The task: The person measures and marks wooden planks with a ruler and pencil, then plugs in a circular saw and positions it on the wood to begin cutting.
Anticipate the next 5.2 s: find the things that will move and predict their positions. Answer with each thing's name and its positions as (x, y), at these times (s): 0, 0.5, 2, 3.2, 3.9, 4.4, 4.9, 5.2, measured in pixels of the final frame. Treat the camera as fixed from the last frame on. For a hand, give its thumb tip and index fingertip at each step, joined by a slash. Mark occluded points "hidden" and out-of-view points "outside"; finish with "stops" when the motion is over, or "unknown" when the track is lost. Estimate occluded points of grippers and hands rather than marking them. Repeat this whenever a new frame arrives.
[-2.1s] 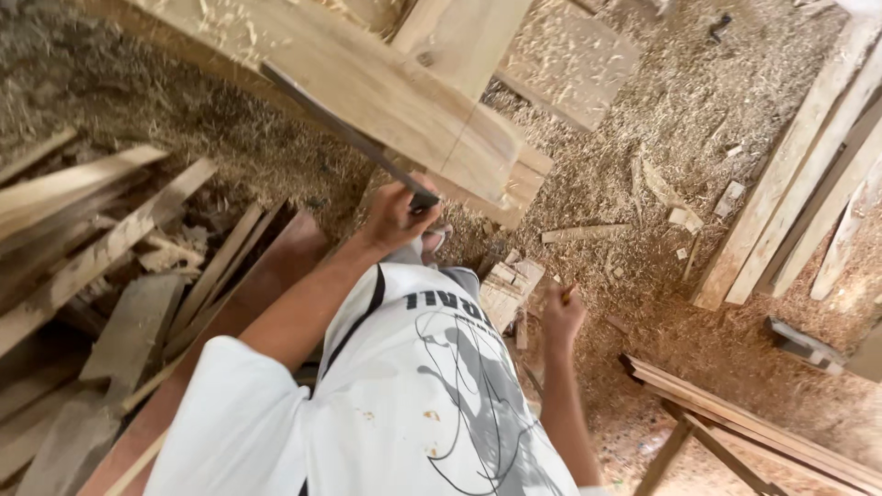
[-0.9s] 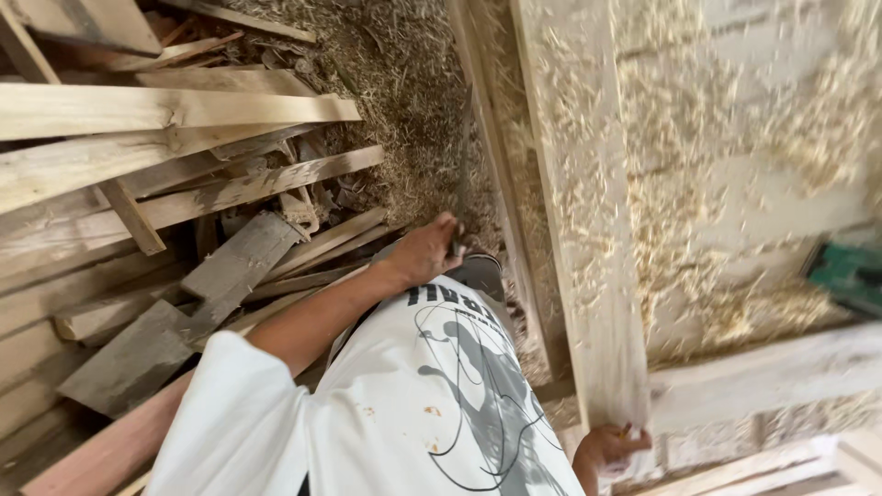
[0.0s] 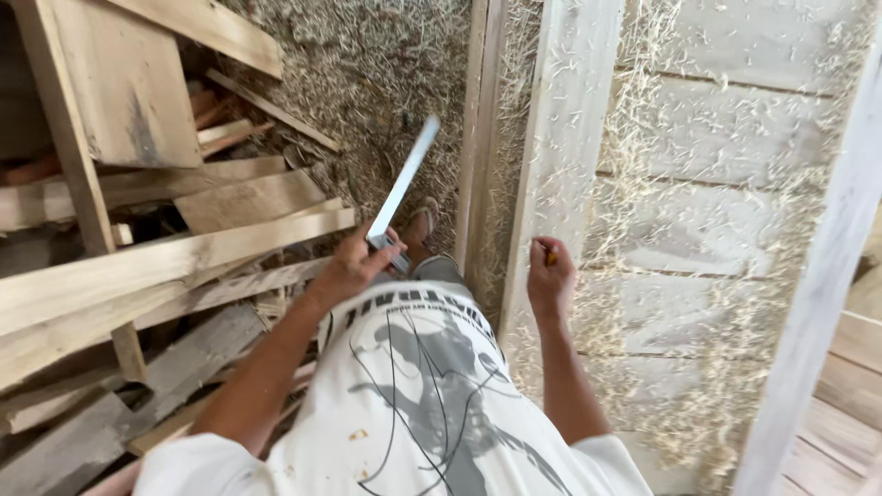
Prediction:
metal try square: (401, 186) (479, 9) outside outside outside outside outside outside
yellow pencil: (551, 256) (559, 128) outside outside outside outside outside outside
left hand: (396, 248)/(398, 241) (422, 47)/(423, 48) outside outside outside outside outside outside
right hand: (541, 244)/(539, 242) (545, 110)/(541, 112) outside outside outside outside outside outside

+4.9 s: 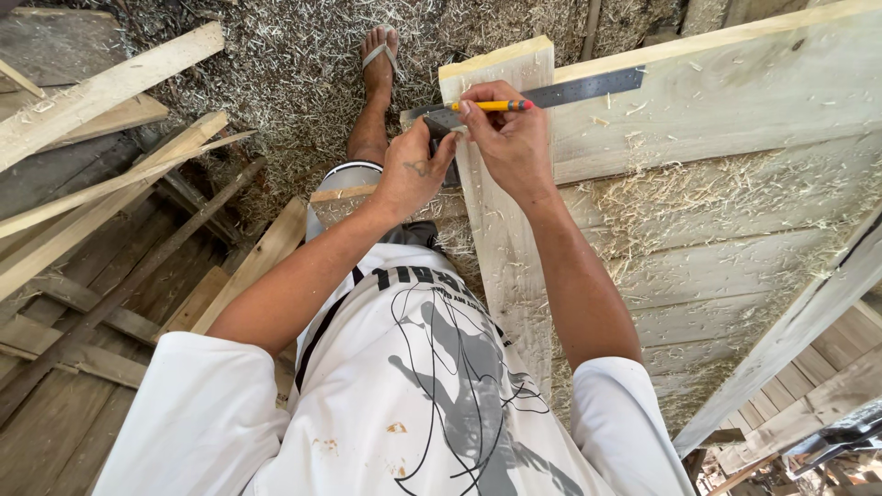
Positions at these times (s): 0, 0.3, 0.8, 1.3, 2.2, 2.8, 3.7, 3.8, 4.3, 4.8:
metal try square: (540, 96) (510, 104) (549, 95) (542, 99) (373, 162) outside outside outside outside hidden
yellow pencil: (492, 106) (598, 87) (508, 108) (510, 113) (627, 222) (464, 180) (457, 163) (452, 166) (467, 159) (668, 60)
left hand: (454, 136)/(441, 135) (453, 136)/(439, 138) (452, 137)/(441, 136) (452, 140)/(439, 140) (366, 139)/(369, 141) (193, 11)/(205, 5) outside outside unknown
right hand: (464, 104)/(463, 100) (563, 79)/(561, 79) (483, 108)/(480, 99) (484, 110)/(482, 102) (623, 206)/(626, 188) (457, 170)/(523, 169) (447, 158)/(506, 168) (440, 160)/(501, 169) (460, 151)/(508, 174) (687, 46)/(648, 124)

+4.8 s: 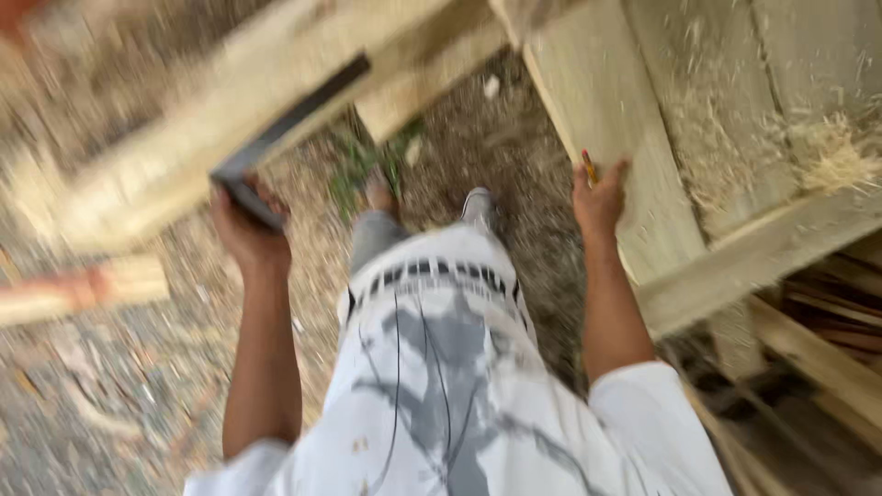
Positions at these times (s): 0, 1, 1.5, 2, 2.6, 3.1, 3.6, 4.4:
metal try square: (283, 127) outside outside outside outside outside outside outside
yellow pencil: (590, 169) (575, 172) (462, 131) outside outside outside outside outside
left hand: (211, 188)/(242, 175) outside outside outside outside outside stops
right hand: (581, 166)/(634, 156) (554, 158)/(615, 158) (476, 123)/(467, 125) outside outside outside outside outside/(485, 8)

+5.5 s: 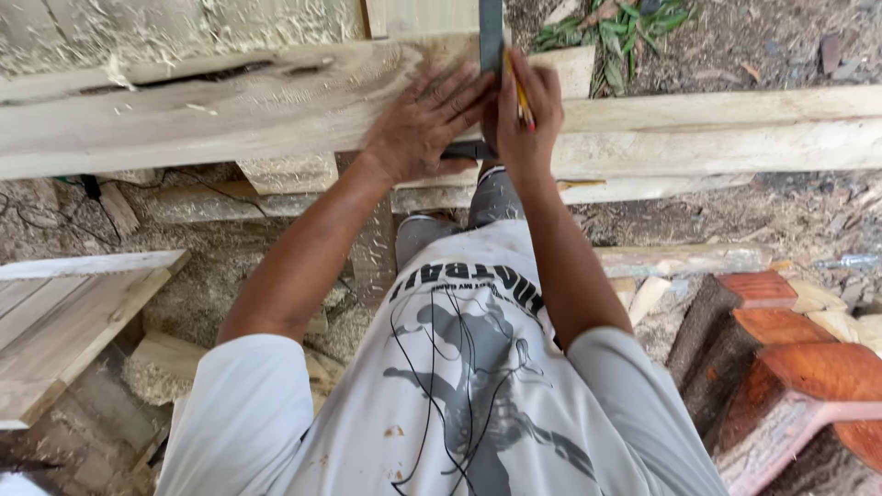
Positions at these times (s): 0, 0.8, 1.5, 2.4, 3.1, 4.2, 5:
metal try square: (491, 62) (492, 79) (486, 88) (459, 387) (385, 390) (29, 419) outside
yellow pencil: (520, 90) (523, 153) (546, 256) (362, 175) (351, 179) (143, 244) hidden
left hand: (477, 176)/(495, 98) (476, 171)/(499, 94) (470, 150)/(474, 121) (481, 347)/(485, 343) (415, 358)/(411, 361) (65, 385)/(57, 387) outside
right hand: (512, 81)/(514, 56) (513, 143)/(515, 118) (547, 224)/(543, 245) (382, 209)/(349, 168) (375, 215)/(349, 172) (141, 260)/(160, 246) outside

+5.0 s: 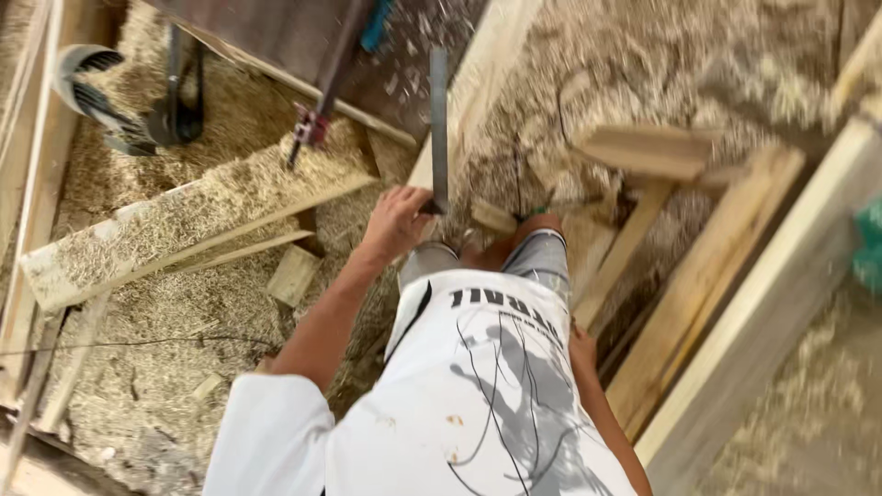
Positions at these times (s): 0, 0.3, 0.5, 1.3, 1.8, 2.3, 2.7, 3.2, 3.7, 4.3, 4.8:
metal try square: (440, 138) (449, 64) outside outside outside hidden hidden hidden hidden hidden hidden
left hand: (430, 220)/(430, 198) (455, 143)/(451, 131) (460, 54)/(445, 36) outside outside outside outside outside outside outside outside
right hand: (565, 300)/(559, 310) (606, 182)/(600, 196) (639, 98)/(630, 118) outside outside outside outside outside outside outside outside

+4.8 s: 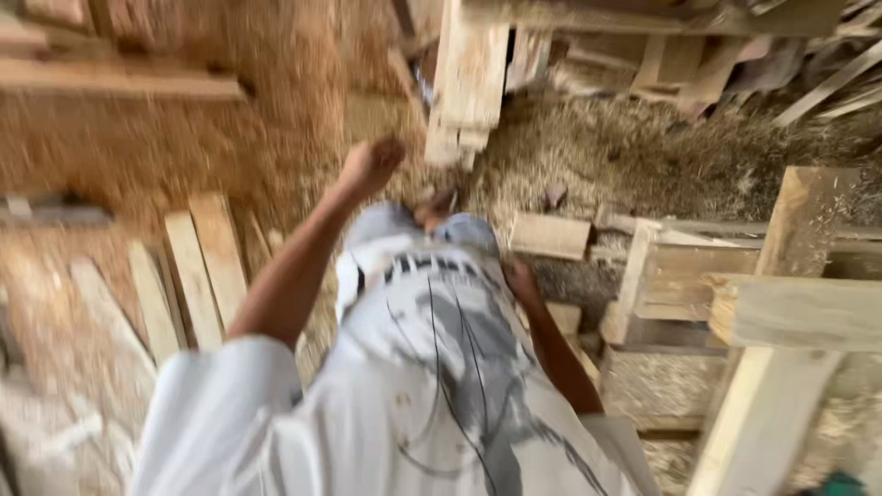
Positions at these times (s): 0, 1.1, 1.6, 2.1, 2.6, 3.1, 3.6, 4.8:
circular saw in a boxy black housing with wooden handle: hidden outside outside outside (484, 197) (340, 351) (278, 399) outside
braided power cord with plug: hidden outside outside outside outside (573, 267) outside (493, 422)
left hand: (413, 174)/(413, 171) outside outside outside outside (637, 254)/(607, 240) outside/(569, 489) (523, 428)/(514, 414)
right hand: (491, 233)/(488, 246) outside outside outside (471, 198)/(468, 204) (329, 338)/(322, 336) (281, 389)/(272, 385) outside

